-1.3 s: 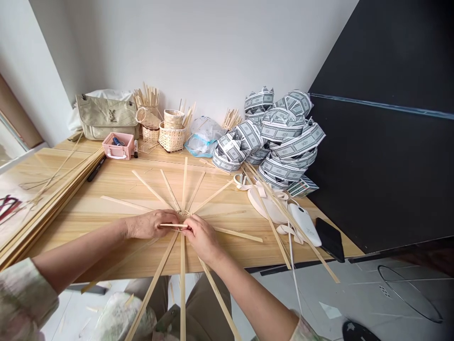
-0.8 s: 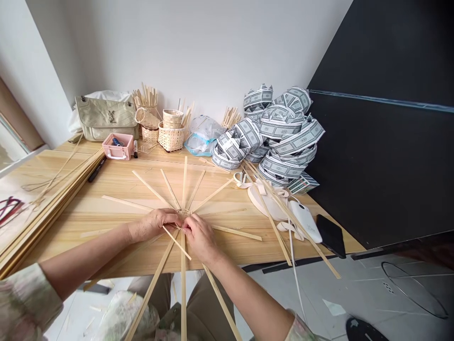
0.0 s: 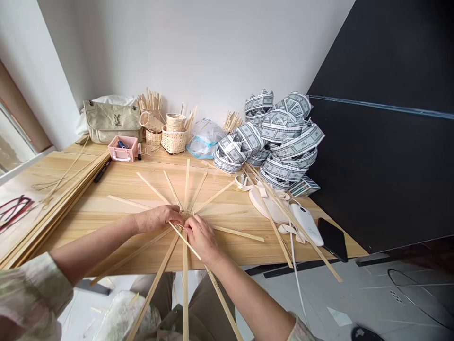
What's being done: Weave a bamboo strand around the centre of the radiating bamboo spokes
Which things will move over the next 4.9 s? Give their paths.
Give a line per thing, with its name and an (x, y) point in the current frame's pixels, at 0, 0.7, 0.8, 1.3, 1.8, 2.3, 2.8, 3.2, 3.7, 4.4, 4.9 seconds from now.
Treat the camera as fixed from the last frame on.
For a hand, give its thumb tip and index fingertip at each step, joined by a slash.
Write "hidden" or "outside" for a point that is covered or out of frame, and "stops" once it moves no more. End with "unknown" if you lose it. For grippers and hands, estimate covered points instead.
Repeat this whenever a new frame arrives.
flat bamboo spoke strip: (180, 235) (172, 231) (170, 230) (170, 222) (169, 219) (169, 219) (133, 252) stops
flat bamboo spoke strip: (155, 283) (155, 283) (155, 283) (155, 283) (155, 283) (155, 283) (155, 283) (155, 283) (146, 280) (147, 218) (137, 275)
left hand: (180, 222)/(180, 229) (172, 224)/(176, 231) (171, 225)/(176, 231) (175, 225)/(176, 232) (171, 224)/(176, 229) (173, 224)/(174, 230) (171, 218)/(174, 224) (140, 239)/(132, 245) (141, 299)/(157, 291) (148, 236)/(160, 233) (169, 251)/(170, 243)
right hand: (188, 228)/(186, 230) (190, 231)/(185, 230) (191, 230)/(186, 230) (185, 227)/(177, 230) (182, 230)/(178, 230) (184, 229)/(180, 231) (181, 229)/(177, 229) (184, 229)/(179, 230) (185, 230)/(180, 234) (184, 232)/(180, 238) (183, 234)/(175, 240)

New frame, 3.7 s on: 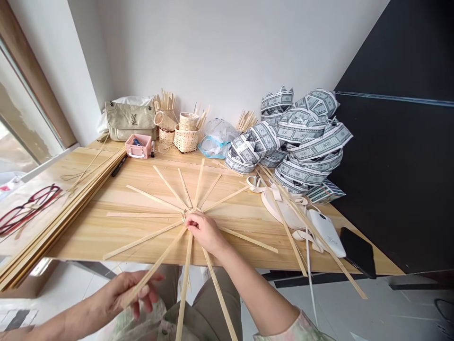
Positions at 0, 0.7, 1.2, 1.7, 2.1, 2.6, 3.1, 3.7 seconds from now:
flat bamboo spoke strip: (155, 267) (157, 209) (146, 262) (144, 256) (157, 271) (155, 274) (149, 254) (156, 271)
left hand: (150, 285)/(165, 280) (159, 227)/(170, 226) (178, 245)/(178, 237) (169, 242)/(185, 240) (168, 238)/(171, 239) (145, 310)/(159, 294) (154, 250)/(167, 247) (154, 220)/(160, 230)

